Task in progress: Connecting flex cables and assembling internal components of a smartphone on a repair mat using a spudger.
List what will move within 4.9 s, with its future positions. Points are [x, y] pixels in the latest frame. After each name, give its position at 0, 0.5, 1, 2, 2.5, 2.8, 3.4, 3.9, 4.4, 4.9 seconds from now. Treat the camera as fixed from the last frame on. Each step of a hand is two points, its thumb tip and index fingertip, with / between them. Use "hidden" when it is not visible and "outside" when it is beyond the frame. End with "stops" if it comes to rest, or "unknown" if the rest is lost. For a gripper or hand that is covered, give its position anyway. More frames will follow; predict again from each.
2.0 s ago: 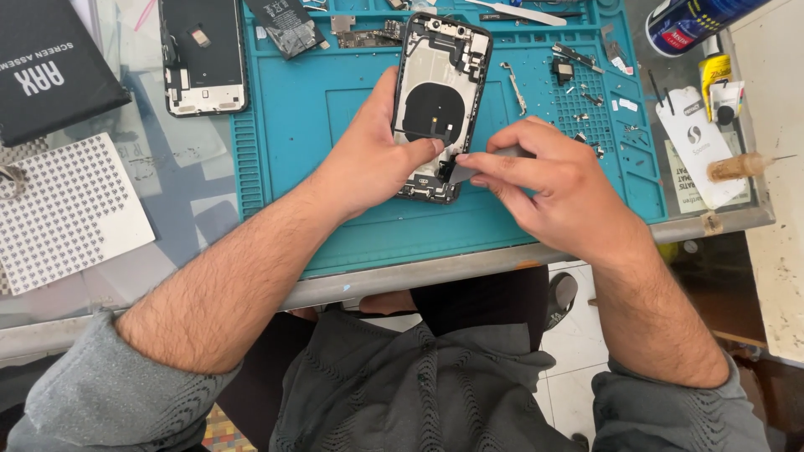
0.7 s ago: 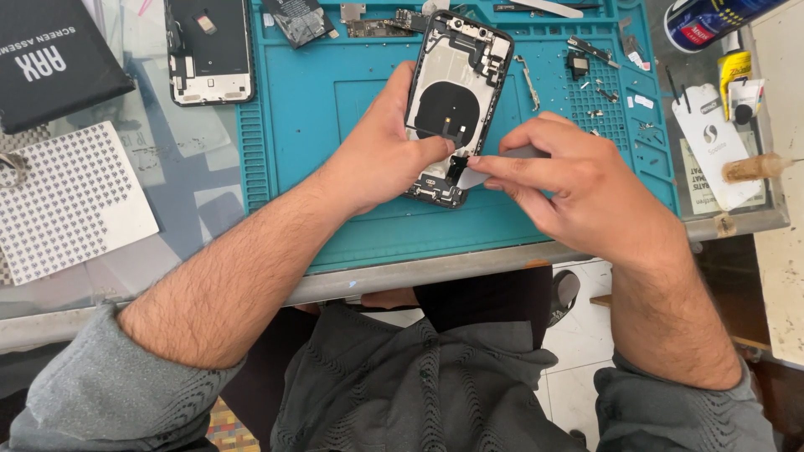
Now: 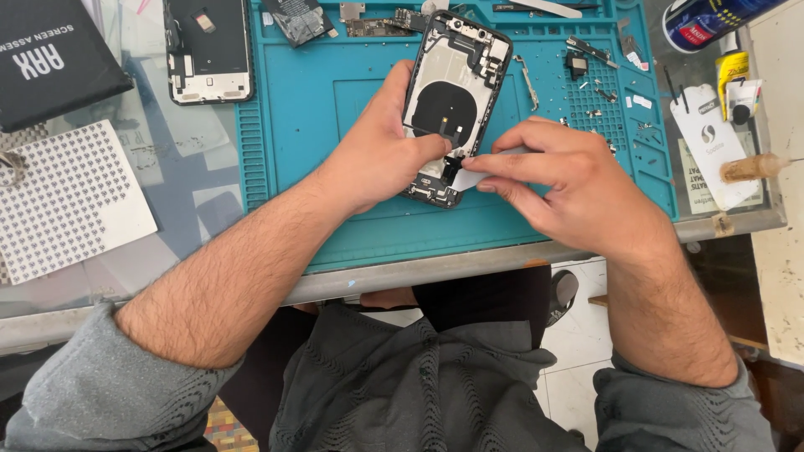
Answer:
open phone housing with black charging coil: [451, 109] [452, 108] [452, 107] [433, 80] [432, 81] [434, 79] [442, 87] stops
flat metal spudger: [506, 162] [508, 160] [509, 163] [494, 139] stops
left hand: [446, 141]/[443, 89] [447, 140]/[446, 86] [447, 138]/[444, 87] [434, 115]/[428, 44] [434, 118]/[428, 43] [434, 118]/[420, 40] [440, 124]/[435, 47] [444, 128]/[428, 46] [437, 124]/[431, 50] [434, 123]/[440, 55]
right hand: [484, 183]/[466, 168] [483, 182]/[468, 163] [478, 181]/[469, 160] [470, 146]/[463, 131] [468, 151]/[459, 139] [470, 146]/[463, 139] [465, 155]/[456, 148] [466, 157]/[457, 151] [468, 160]/[459, 153] [472, 161]/[461, 155]

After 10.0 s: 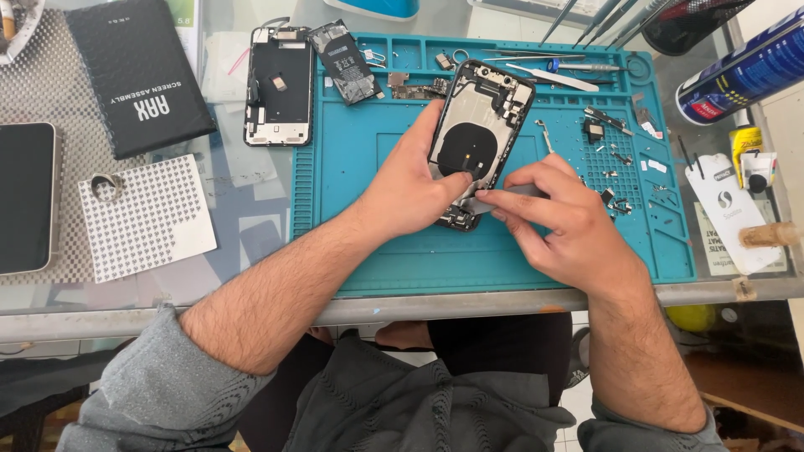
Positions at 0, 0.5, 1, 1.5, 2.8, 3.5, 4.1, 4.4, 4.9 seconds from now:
left hand: [463, 172]/[472, 111] [467, 173]/[482, 113] [467, 172]/[475, 111] [465, 172]/[475, 114] [460, 178]/[475, 130] [454, 178]/[473, 138] [454, 179]/[477, 134] [461, 178]/[473, 140] [460, 178]/[474, 140]

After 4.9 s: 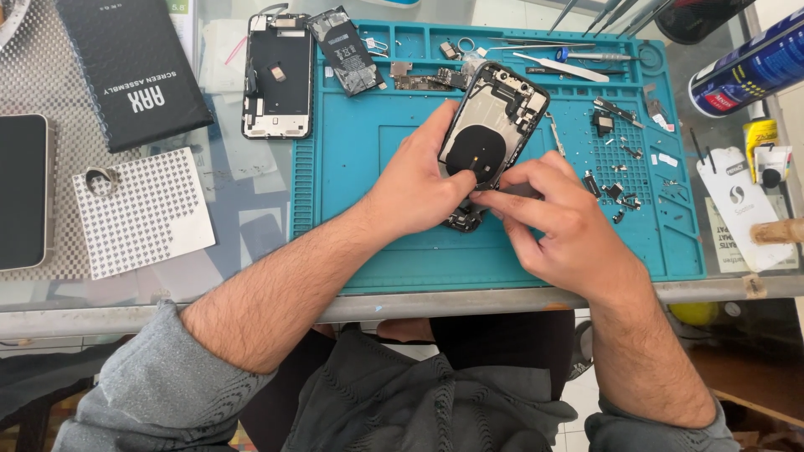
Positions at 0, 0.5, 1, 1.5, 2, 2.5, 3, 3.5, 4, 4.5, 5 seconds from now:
open phone housing with black charging coil: [485, 147] [485, 148] [474, 129] [463, 122] [458, 119] [461, 114] [462, 109] [459, 117] [458, 115] [446, 112] [453, 115]
left hand: [465, 173]/[480, 133] [466, 173]/[480, 130] [460, 155]/[471, 110] [451, 147]/[459, 108] [448, 146]/[453, 100] [451, 141]/[450, 94] [463, 137]/[465, 92] [464, 99]/[478, 102] [461, 98]/[474, 93] [445, 91]/[463, 87] [452, 91]/[475, 102]
right hand: [503, 201]/[474, 196] [504, 207]/[476, 201] [499, 197]/[487, 182] [495, 197]/[487, 180] [496, 197]/[486, 181] [495, 195]/[486, 180] [502, 189]/[492, 174] [497, 193]/[488, 183] stops

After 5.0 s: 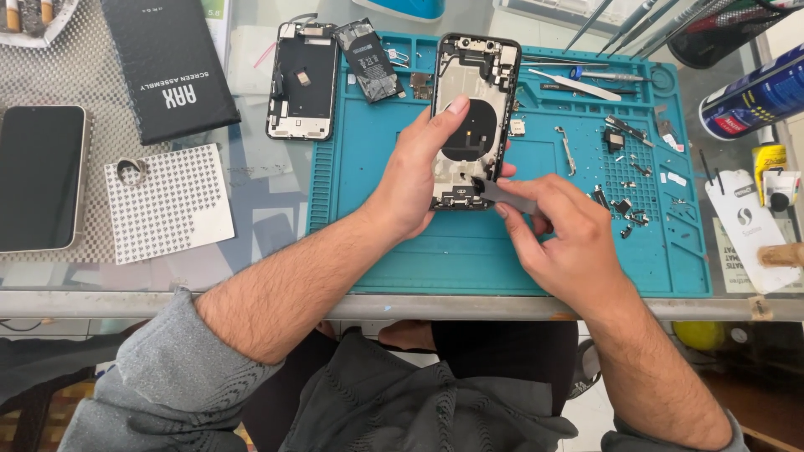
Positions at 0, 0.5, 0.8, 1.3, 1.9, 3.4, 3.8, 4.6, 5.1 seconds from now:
open phone housing with black charging coil: [471, 122] [469, 122] [472, 123] [472, 123] [480, 121] [488, 141] [489, 143] [489, 147] [495, 152]
left hand: [472, 98]/[492, 110] [470, 98]/[488, 111] [474, 100]/[491, 112] [474, 104]/[488, 114] [481, 122]/[496, 114] [469, 103]/[515, 137] [475, 106]/[518, 138] [478, 108]/[514, 134] [481, 112]/[513, 145]
right hand: [502, 203]/[499, 186] [502, 203]/[496, 186] [501, 202]/[496, 190] [497, 203]/[492, 192] [515, 195]/[504, 185] [506, 210]/[492, 195] [511, 208]/[494, 195] [500, 216]/[491, 202] [505, 218]/[498, 205]

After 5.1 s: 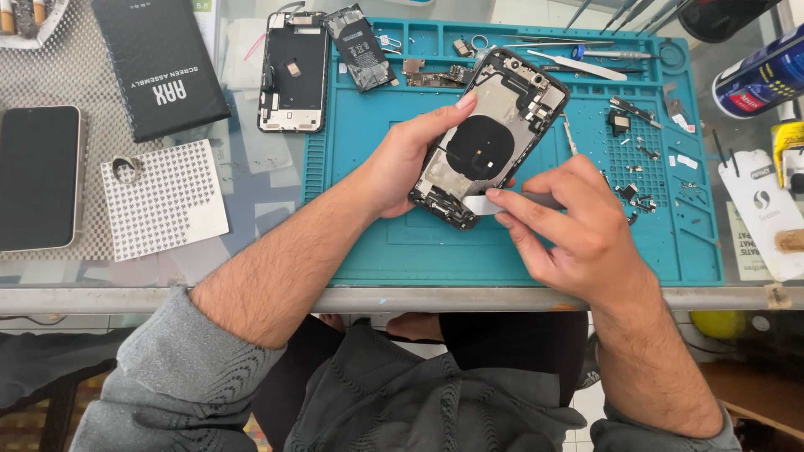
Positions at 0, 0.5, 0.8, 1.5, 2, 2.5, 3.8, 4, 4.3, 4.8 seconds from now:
open phone housing with black charging coil: [487, 139] [486, 138] [483, 138] [480, 139] [480, 140] [480, 141] [485, 139] [478, 122] [457, 102] [474, 123]
flat metal spudger: [514, 201] [514, 199] [509, 198] [503, 195] [501, 195] [501, 196] [498, 192] [540, 170] [659, 107] [630, 34]
left hand: [471, 98]/[508, 132] [471, 97]/[505, 125] [472, 97]/[506, 130] [473, 98]/[505, 130] [474, 98]/[511, 129] [475, 93]/[510, 127] [479, 99]/[521, 125] [468, 90]/[505, 116] [447, 76]/[492, 98] [466, 100]/[504, 122]
right hand: [501, 208]/[492, 195] [497, 207]/[484, 193] [492, 207]/[480, 192] [488, 206]/[474, 190] [490, 203]/[471, 191] [492, 205]/[473, 190] [492, 194]/[472, 185] [532, 171]/[529, 152] [650, 114]/[649, 87] [629, 29]/[624, 25]

